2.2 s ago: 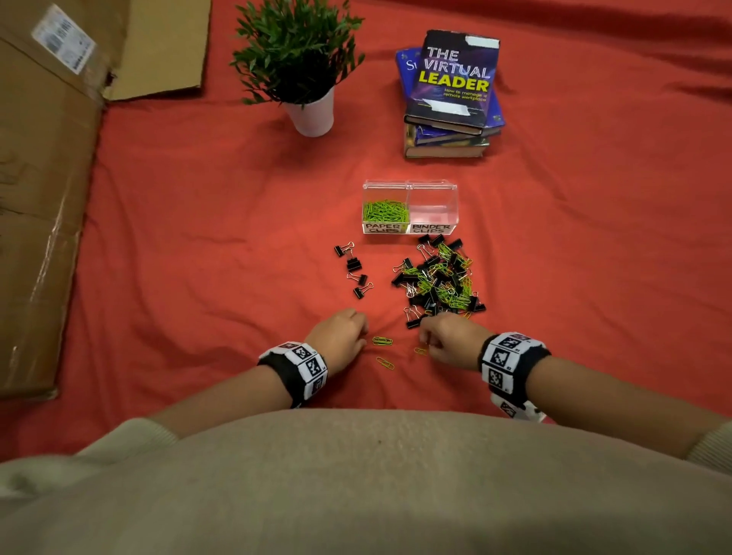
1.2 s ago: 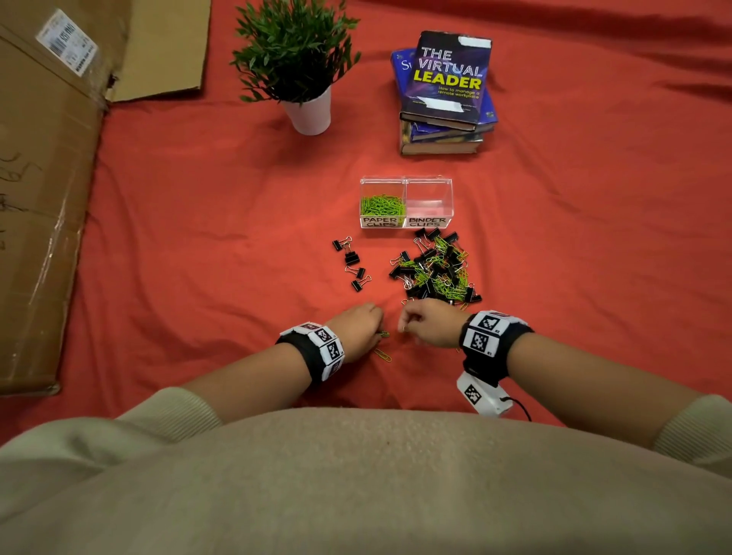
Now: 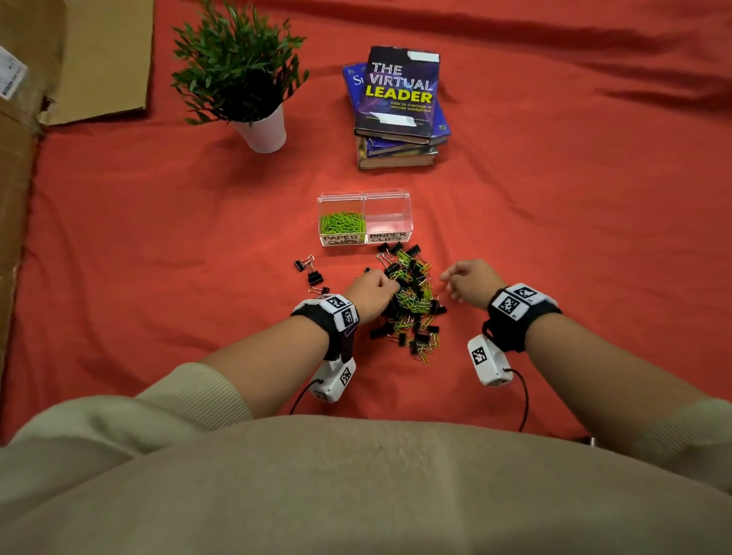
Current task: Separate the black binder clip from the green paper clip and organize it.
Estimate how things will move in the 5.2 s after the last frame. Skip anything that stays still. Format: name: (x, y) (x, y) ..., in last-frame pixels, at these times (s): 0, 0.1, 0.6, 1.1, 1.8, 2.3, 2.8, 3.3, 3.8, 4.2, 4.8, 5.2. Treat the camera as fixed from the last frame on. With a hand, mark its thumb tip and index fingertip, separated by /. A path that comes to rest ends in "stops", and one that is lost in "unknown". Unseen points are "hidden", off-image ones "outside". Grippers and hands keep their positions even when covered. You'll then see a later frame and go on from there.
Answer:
small bunch of green paper clips: hidden hidden (419, 298) (418, 295) (339, 206) hidden hidden hidden hidden hidden hidden hidden
small bunch of green paper clips: hidden hidden hidden hidden hidden hidden hidden (367, 280) (375, 280) (402, 267) (411, 274) (417, 279)
left hand: (395, 282)/(388, 294) (395, 288)/(390, 291) (375, 302)/(377, 290) (378, 296)/(377, 288) (331, 280)/(332, 286) (333, 213)/(335, 217) (359, 266)/(376, 257) (347, 277)/(350, 264) (356, 288)/(351, 280) (374, 287)/(373, 276) (362, 280)/(362, 281) (353, 257)/(367, 269)
right hand: (454, 279)/(443, 284) (444, 280)/(441, 289) (421, 301)/(425, 296) (422, 301)/(424, 306) (345, 206)/(348, 213) (380, 244)/(372, 246) (385, 283)/(390, 276) (378, 280)/(372, 270) (384, 280)/(386, 283) (408, 270)/(396, 260) (411, 275)/(411, 285) (397, 300)/(409, 303)

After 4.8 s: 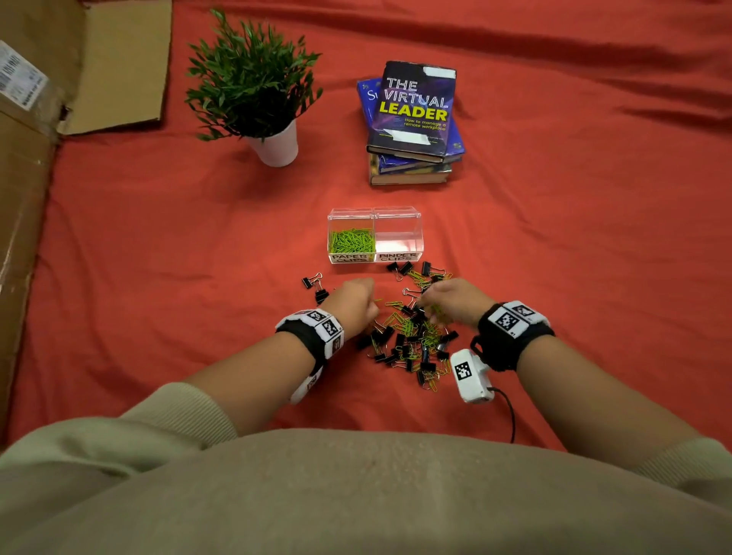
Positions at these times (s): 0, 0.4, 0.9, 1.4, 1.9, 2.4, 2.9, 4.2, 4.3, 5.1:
small bunch of green paper clips: (420, 298) (426, 303) (433, 310) (420, 312) (428, 310) (436, 309) hidden (341, 231) hidden hidden
left hand: (370, 301)/(370, 302) (361, 278)/(376, 290) (397, 322)/(386, 307) (381, 324)/(390, 314) (366, 287)/(371, 290) (376, 276)/(377, 290) (396, 304)/(389, 288) (334, 277)/(331, 287) (336, 261)/(334, 267) (403, 288)/(418, 276)
right hand: (420, 299)/(420, 309) (405, 323)/(417, 326) (419, 318)/(422, 318) (410, 323)/(409, 321) (408, 329)/(407, 320) (441, 310)/(426, 305) (444, 308)/(445, 313) (353, 235)/(340, 233) (363, 231)/(345, 228) (443, 306)/(441, 297)

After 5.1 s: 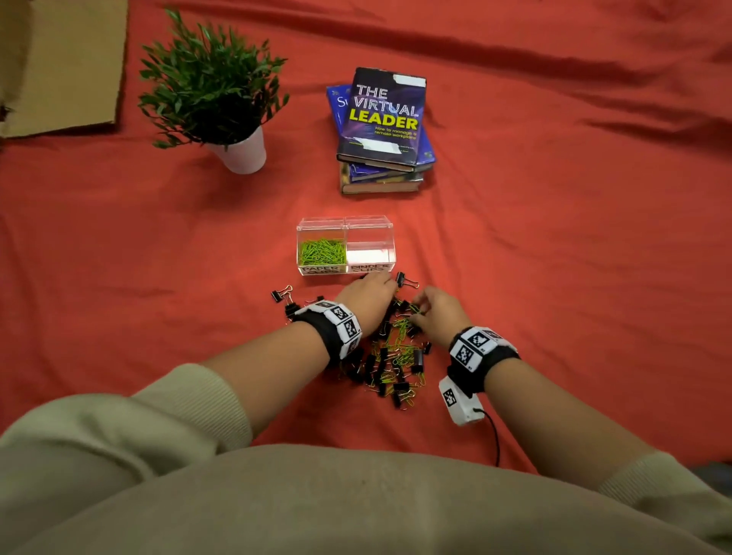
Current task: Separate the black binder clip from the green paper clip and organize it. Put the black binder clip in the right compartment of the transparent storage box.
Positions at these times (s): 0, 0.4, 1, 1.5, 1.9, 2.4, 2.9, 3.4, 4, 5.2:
small bunch of green paper clips: (416, 307) (430, 300) hidden hidden hidden (427, 287) hidden hidden hidden hidden
left hand: (376, 300)/(391, 287) (380, 292)/(395, 277) (357, 287)/(374, 277) (373, 284)/(364, 297) (371, 296)/(377, 294) (361, 298)/(365, 301) (365, 314)/(359, 312) (353, 316)/(350, 310) (365, 317)/(358, 311) (389, 324)/(386, 317)
right hand: (416, 317)/(414, 307) (425, 307)/(426, 305) (410, 289)/(407, 293) (408, 297)/(404, 298) (402, 303)/(401, 297) (434, 285)/(419, 283) (417, 309)/(411, 309) (418, 323)/(430, 327) (430, 309)/(430, 309) (403, 315)/(407, 320)

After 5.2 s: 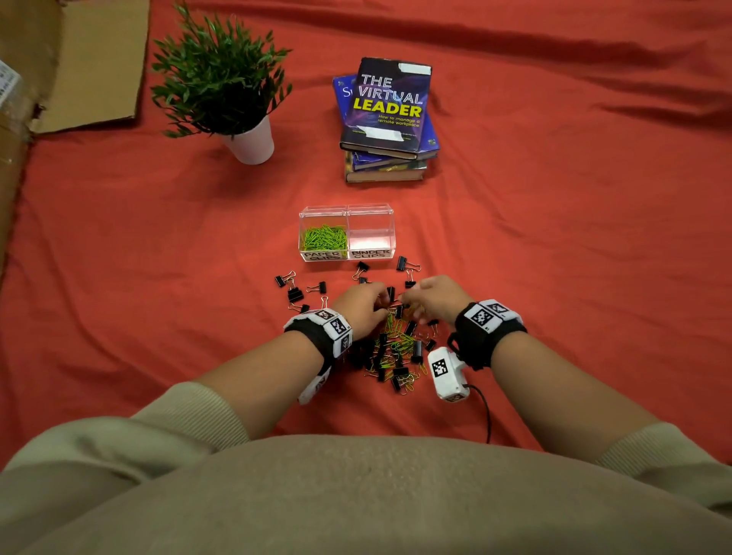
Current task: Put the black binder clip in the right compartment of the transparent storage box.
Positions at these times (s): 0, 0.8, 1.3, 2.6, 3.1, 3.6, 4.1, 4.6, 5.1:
left hand: (388, 309)/(386, 303) (377, 317)/(375, 305) (349, 278)/(349, 281) (320, 323)/(334, 312) (358, 327)/(355, 307) (335, 310)/(337, 305) (329, 336)/(333, 330) (319, 328)/(319, 325) (316, 330)/(315, 321)
right hand: (401, 300)/(406, 305) (402, 310)/(420, 295) (381, 326)/(382, 313) (335, 232)/(318, 226) (377, 315)/(376, 302) (395, 309)/(388, 312) (378, 329)/(377, 317) (381, 322)/(379, 322) (380, 306)/(379, 318)

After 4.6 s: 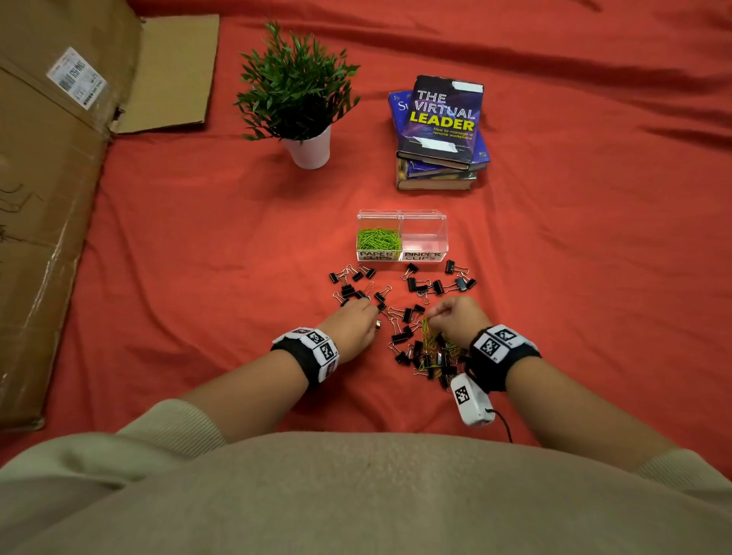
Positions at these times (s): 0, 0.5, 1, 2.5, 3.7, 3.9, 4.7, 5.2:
black binder clip: (377, 324) (373, 327) (380, 306) hidden hidden hidden hidden hidden
left hand: (373, 323)/(372, 320) (369, 325)/(368, 317) (370, 310)/(371, 311) (363, 325)/(369, 313) (412, 318)/(412, 324) (416, 334)/(411, 328) (404, 330)/(399, 317) (425, 321)/(421, 307)
right hand: (431, 321)/(430, 321) (432, 305)/(431, 316) (426, 321)/(429, 313) (423, 328)/(429, 317) (460, 343)/(461, 335) (460, 347)/(461, 339) (464, 337)/(462, 327) (466, 329)/(471, 337)

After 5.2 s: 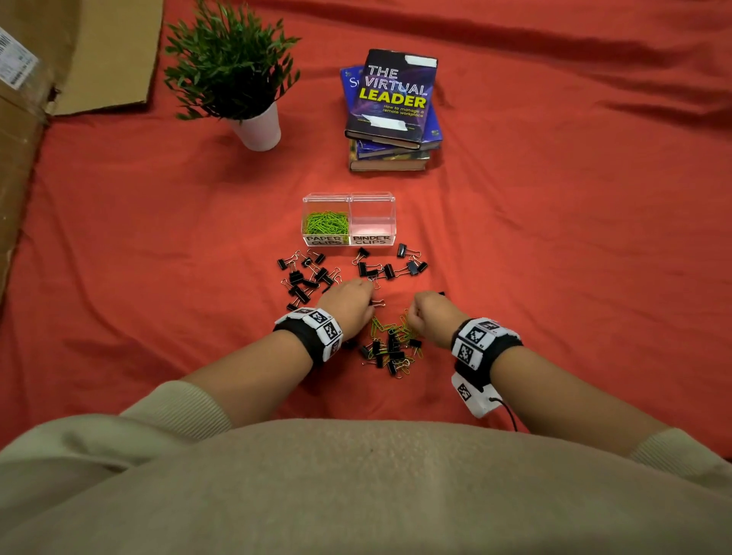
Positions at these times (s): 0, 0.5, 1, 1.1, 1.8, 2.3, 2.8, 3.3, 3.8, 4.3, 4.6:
small bunch of green paper clips: hidden (429, 316) (400, 327) (399, 327) (424, 311) hidden hidden hidden (397, 241) (312, 219) (326, 219)
left hand: (373, 306)/(370, 292) (369, 321)/(377, 316) (364, 303)/(363, 304) (363, 295)/(365, 295) (388, 308)/(380, 314) (372, 316)/(369, 314) (374, 298)/(379, 296) (389, 325)/(387, 316) (383, 323)/(379, 312) (304, 265)/(308, 263) (306, 217)/(313, 217)
right hand: (414, 314)/(418, 322) (414, 300)/(413, 307) (404, 333)/(408, 318) (402, 333)/(404, 319) (418, 310)/(407, 310) (411, 311)/(407, 323) (412, 336)/(410, 333) (413, 310)/(418, 317) (393, 247)/(386, 237) (324, 219)/(309, 221) (344, 212)/(328, 206)

